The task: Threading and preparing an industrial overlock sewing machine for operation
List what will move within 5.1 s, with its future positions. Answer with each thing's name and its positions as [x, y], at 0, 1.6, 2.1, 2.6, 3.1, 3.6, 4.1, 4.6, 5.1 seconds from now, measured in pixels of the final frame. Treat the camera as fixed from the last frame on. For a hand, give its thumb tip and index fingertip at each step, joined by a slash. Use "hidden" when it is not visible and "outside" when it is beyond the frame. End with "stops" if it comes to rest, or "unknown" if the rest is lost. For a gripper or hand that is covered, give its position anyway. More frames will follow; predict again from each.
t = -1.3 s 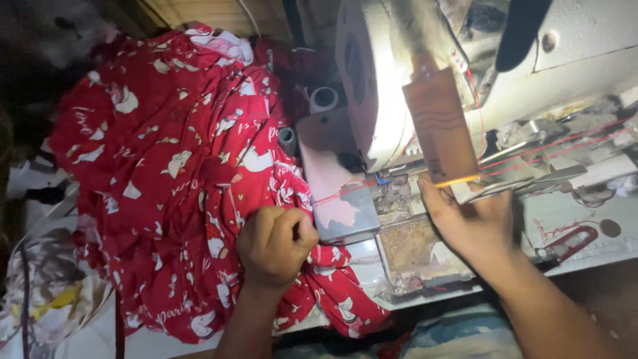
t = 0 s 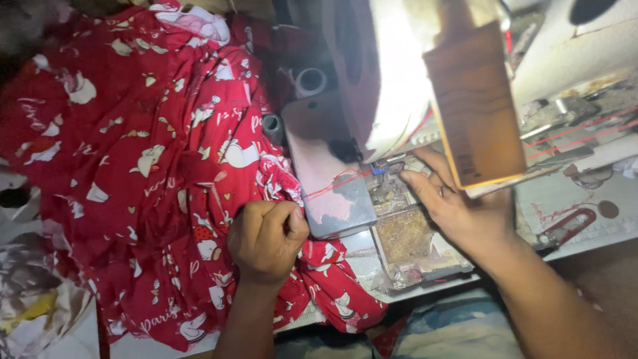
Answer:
thin white thread: hidden [467, 338] [437, 195] [437, 213] [481, 246] [456, 245] [451, 227] [466, 222] [491, 238]
left hand: [293, 208]/[291, 209] outside [425, 198]/[417, 206] [430, 215]/[424, 218] [481, 268]/[475, 266] [452, 264]/[447, 262] [465, 290]/[441, 259] [501, 254]/[456, 201] [499, 257]/[493, 251]
right hand: [414, 170]/[414, 158] [487, 338]/[471, 328] unknown

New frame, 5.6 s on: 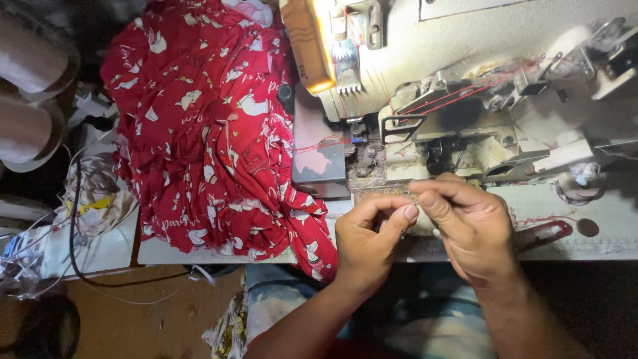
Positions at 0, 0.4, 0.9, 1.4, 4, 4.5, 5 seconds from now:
red-handled thread snips: [540, 235] [540, 235] [540, 235] [540, 235] [540, 235] [540, 235] [500, 186]
thin white thread: [414, 197] [414, 196] [409, 191] [406, 193] [397, 165] stops
left hand: [411, 210]/[409, 205] [411, 211]/[407, 200] [402, 198]/[402, 194] [406, 198]/[405, 190] [372, 148]/[370, 158] [370, 147]/[374, 153] [375, 148]/[366, 163]
right hand: [423, 198]/[416, 183] [426, 181]/[421, 188] [431, 189]/[420, 167] [407, 187]/[408, 189] unknown

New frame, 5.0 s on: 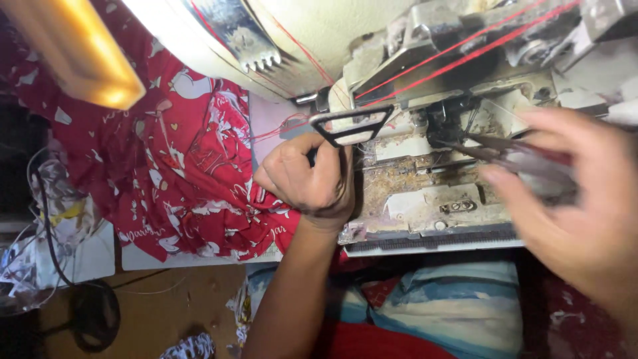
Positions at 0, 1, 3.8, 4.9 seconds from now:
red-handled thread snips: [518, 157] hidden [588, 175] [404, 116]
left hand: [333, 134]/[330, 150] [335, 144]/[308, 136] [267, 116]/[264, 86] [240, 132]/[255, 110]
right hand: [466, 151]/[494, 113] [414, 109]/[434, 138] [588, 209]/[595, 180] [357, 132]/[390, 123]

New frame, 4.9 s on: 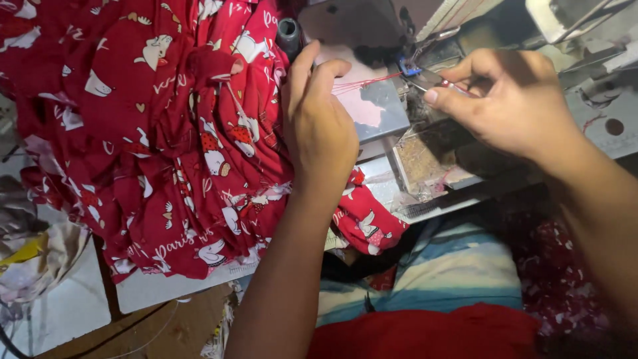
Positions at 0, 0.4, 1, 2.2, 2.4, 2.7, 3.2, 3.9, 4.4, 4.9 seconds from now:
red-handled thread snips: [444, 87] [433, 87] [434, 234] [455, 62] [458, 60] [459, 60] [472, 65] [567, 212] [514, 183] [599, 110]
left hand: [321, 101]/[345, 73] [323, 87]/[335, 67] [386, 92]/[383, 71] [393, 77]/[371, 61] [370, 65]/[358, 50] [365, 65]/[363, 35] [361, 57]/[362, 48] [519, 174]/[514, 166] [498, 185]/[487, 182] [429, 121]/[428, 124]
right hand: [429, 94]/[453, 85] [423, 102]/[441, 92] [420, 254]/[408, 218] [426, 64]/[428, 60] [418, 65]/[427, 78] [425, 61]/[439, 84] [444, 59]/[453, 63] [530, 207]/[525, 201] [511, 196]/[518, 167] [594, 127]/[600, 103]

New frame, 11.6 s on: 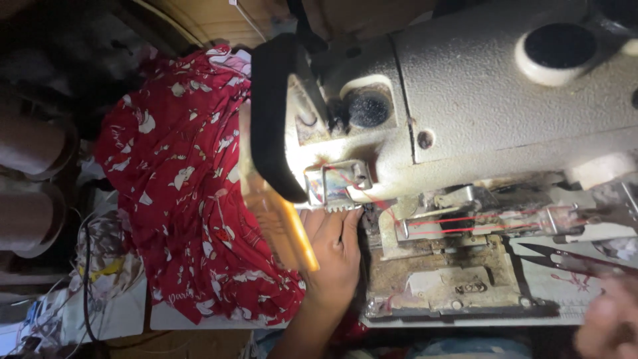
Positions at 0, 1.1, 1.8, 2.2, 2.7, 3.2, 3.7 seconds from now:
left hand: [353, 206]/[351, 216] [374, 224]/[347, 205] [362, 222]/[366, 210] [362, 264]/[372, 253] [350, 266]/[346, 229] [172, 206]/[171, 184] [271, 186]/[275, 175]
right hand: [608, 277]/[609, 305] [388, 187]/[405, 201] [371, 206]/[370, 224] [396, 202]/[389, 211] [451, 288]/[451, 288] [456, 328]/[456, 313] [430, 352]/[423, 335]

